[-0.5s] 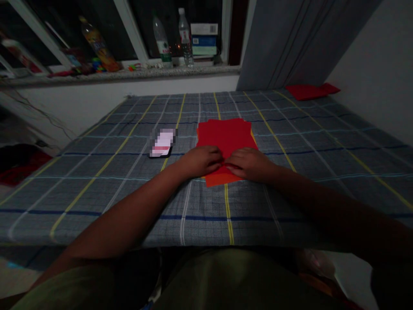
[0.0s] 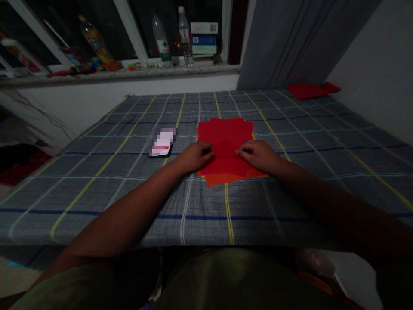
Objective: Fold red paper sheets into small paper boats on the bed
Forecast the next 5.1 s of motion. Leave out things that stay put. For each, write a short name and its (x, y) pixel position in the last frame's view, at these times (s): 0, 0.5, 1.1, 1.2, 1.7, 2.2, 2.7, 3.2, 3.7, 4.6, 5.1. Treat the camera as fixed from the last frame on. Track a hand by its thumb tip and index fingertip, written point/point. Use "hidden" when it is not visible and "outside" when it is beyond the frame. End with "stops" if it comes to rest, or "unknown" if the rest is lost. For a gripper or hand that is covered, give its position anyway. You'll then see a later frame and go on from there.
left hand: (213, 155)/(212, 155) (217, 153)/(216, 152) (217, 154)/(215, 152) (217, 154)/(215, 153) (208, 156)/(218, 154) (215, 157)/(218, 155) (214, 158)/(225, 158) (216, 157)/(223, 156) (215, 162)/(221, 156) (221, 161)/(227, 153) (216, 164)/(216, 158)
right hand: (237, 152)/(237, 156) (236, 154)/(243, 160) (230, 159)/(222, 152) (230, 160)/(222, 152) (230, 162)/(222, 153) (228, 164)/(222, 152) (229, 166)/(223, 152) (232, 165)/(224, 155) (230, 166)/(225, 155) (231, 160)/(226, 149) (232, 163)/(226, 152)

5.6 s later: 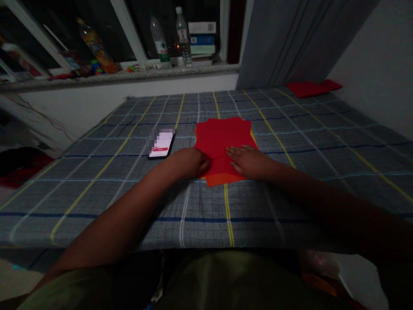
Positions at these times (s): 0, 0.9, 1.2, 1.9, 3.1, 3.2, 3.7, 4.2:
folded red paper boat: (221, 159) (229, 157) (227, 150) (224, 149) (225, 151) (225, 152) (224, 157) (225, 153)
left hand: (210, 162)/(202, 167) (221, 158)/(221, 156) (214, 150)/(218, 147) (220, 156)/(224, 137) (217, 158)/(222, 134) (216, 158)/(222, 135) (213, 150)/(225, 148) (223, 159)/(223, 138)
right hand: (231, 163)/(225, 154) (242, 155)/(245, 158) (243, 147)/(242, 149) (224, 154)/(223, 138) (230, 151)/(225, 140) (232, 150)/(225, 139) (233, 147)/(229, 148) (228, 156)/(229, 143)

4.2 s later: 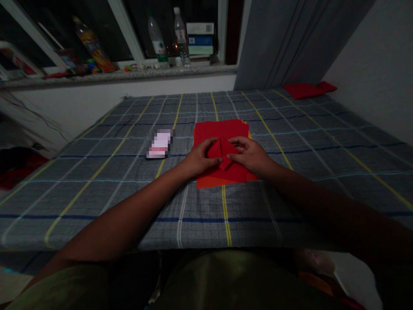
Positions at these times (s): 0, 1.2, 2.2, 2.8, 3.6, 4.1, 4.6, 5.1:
folded red paper boat: (223, 153) (221, 151) (223, 161) (222, 161) (228, 160) (226, 162) (227, 162) (220, 162)
left hand: (221, 160)/(221, 139) (213, 145)/(210, 147) (221, 161)/(224, 160) (219, 169)/(221, 169) (218, 170)/(227, 167) (223, 169)/(226, 158) (224, 167)/(225, 157) (216, 157)/(221, 155)
right hand: (226, 157)/(227, 144) (227, 159)/(232, 154) (225, 164)/(221, 163) (226, 167)/(223, 168) (236, 154)/(230, 156) (231, 161)/(221, 160) (234, 166)/(230, 166) (223, 162)/(223, 156)

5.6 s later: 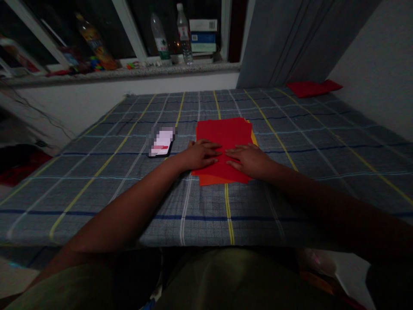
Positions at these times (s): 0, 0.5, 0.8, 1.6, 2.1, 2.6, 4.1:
folded red paper boat: (222, 160) (221, 160) (223, 160) (226, 157) (221, 138) (224, 146) (223, 156)
left hand: (215, 161)/(220, 155) (212, 166)/(215, 164) (218, 164)/(221, 156) (220, 146)/(215, 155) (195, 128)/(195, 132) (202, 146)/(206, 138) (217, 157)/(222, 156)
right hand: (228, 162)/(224, 155) (227, 161)/(223, 156) (230, 158)/(224, 147) (230, 148)/(234, 154) (239, 139)/(243, 139) (244, 150)/(240, 143) (235, 162)/(224, 155)

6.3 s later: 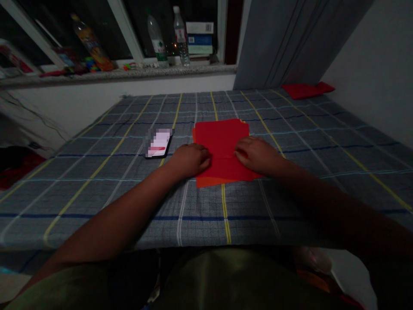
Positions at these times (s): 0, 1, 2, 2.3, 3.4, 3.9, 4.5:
left hand: (210, 161)/(209, 157) (215, 168)/(223, 161) (210, 165)/(211, 155) (207, 161)/(196, 158) (204, 157)/(201, 160) (200, 148)/(195, 151) (211, 156)/(212, 143)

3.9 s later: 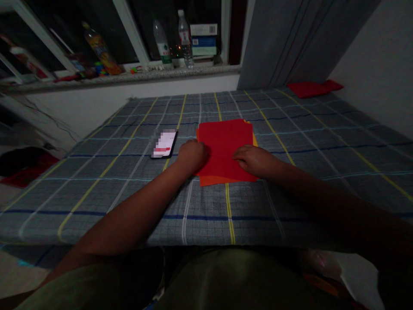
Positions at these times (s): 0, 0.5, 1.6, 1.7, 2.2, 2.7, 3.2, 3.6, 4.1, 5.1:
folded red paper boat: (222, 157) (226, 153) (227, 152) (227, 153) (225, 152) (224, 148) (227, 153) (259, 121) (271, 122) (270, 126)
left hand: (205, 148)/(199, 151) (215, 156)/(216, 143) (217, 163)/(220, 162) (217, 163)/(220, 162) (220, 154)/(222, 147) (218, 156)/(223, 152) (215, 157)/(222, 155) (222, 167)/(229, 151) (222, 188)/(230, 164) (220, 183)/(225, 169)
right hand: (238, 161)/(233, 164) (239, 158)/(235, 151) (236, 156)/(229, 147) (236, 157)/(229, 147) (232, 159)/(226, 154) (233, 158)/(227, 156) (240, 157)/(234, 156) (261, 137)/(259, 137) (254, 143)/(254, 134) (252, 148)/(243, 136)

